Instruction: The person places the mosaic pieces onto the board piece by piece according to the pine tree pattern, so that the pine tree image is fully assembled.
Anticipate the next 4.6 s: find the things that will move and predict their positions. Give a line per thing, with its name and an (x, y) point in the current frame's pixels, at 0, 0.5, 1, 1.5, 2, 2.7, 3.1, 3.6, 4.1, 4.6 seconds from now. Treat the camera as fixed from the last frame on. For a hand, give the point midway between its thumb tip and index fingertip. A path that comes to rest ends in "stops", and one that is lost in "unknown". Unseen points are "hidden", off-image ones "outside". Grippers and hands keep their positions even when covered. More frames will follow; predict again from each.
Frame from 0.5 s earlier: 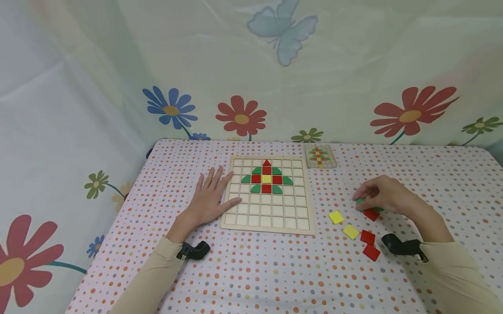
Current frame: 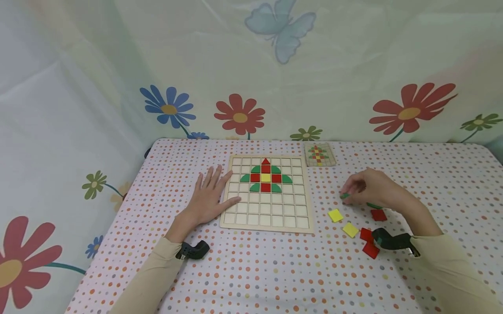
green quarter-circle tile: (345, 195) (293, 196) (243, 197) (242, 198) (241, 198) (241, 200) (244, 197) stops
right hand: (353, 199) (276, 196) (253, 195) (252, 196) (253, 197) (255, 201) (270, 209) (304, 238) (303, 232) (365, 236)

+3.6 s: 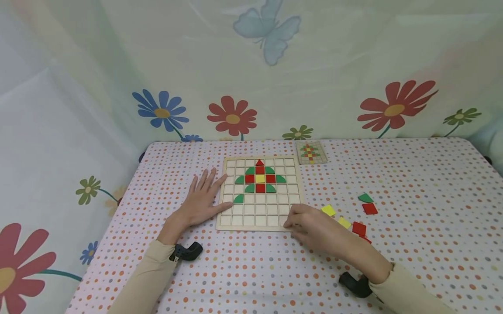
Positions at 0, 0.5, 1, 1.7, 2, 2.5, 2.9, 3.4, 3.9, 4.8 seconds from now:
red square tile: (359, 229) (359, 229) (358, 227) (358, 226) (358, 226) (342, 212) (268, 192) (249, 195) stops
right hand: (299, 234) (297, 228) (357, 230) (367, 227) (368, 228) (350, 217) (280, 193) (257, 191) (256, 192) (288, 206)

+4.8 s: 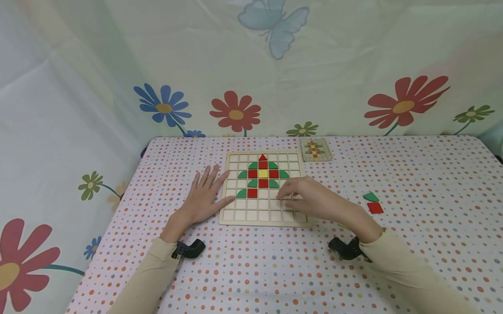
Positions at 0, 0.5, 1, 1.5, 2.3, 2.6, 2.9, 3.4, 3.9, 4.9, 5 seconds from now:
yellow square tile: (333, 209) (333, 209) (330, 208) (331, 209) (266, 187) (263, 192) stops
right hand: (292, 204) (339, 215) (338, 212) (339, 212) (276, 188) (271, 191) (271, 192) (272, 191) (279, 195) (384, 210) (383, 209)

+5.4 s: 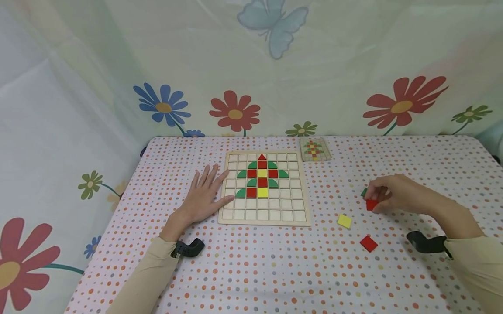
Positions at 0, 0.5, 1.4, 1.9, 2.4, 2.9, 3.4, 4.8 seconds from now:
red square tile: (371, 204) (361, 199) (273, 192) stops
green quarter-circle tile: (365, 193) (365, 193) (365, 193) (365, 193) (365, 193) (365, 193) (367, 193) (343, 185)
right hand: (382, 207) (370, 202) (282, 189) (281, 191) (280, 191) (300, 195) (373, 198) (350, 189)

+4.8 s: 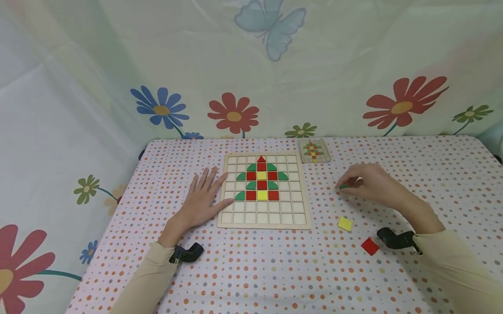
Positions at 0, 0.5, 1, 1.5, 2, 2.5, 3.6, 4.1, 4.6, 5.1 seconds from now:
green quarter-circle tile: (344, 187) (296, 188) (284, 193) stops
red square tile: (370, 246) (370, 246) hidden hidden hidden hidden (368, 243) (366, 240) (360, 241) (279, 209)
right hand: (351, 191) (306, 191) (294, 195) (291, 194) (291, 194) (293, 194) (374, 244) (380, 242) (370, 243) (290, 211)

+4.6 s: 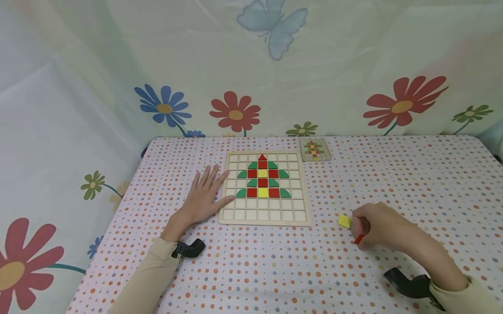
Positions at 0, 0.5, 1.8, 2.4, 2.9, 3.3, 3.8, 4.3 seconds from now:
red square tile: (359, 239) (279, 207) (263, 205) stops
yellow square tile: (344, 222) (344, 222) (344, 222) (344, 222) (344, 222) (342, 218) (340, 217) (278, 206)
right hand: (369, 240) (290, 209) (271, 202) (280, 206) (344, 223) (354, 221) (349, 220) (289, 206)

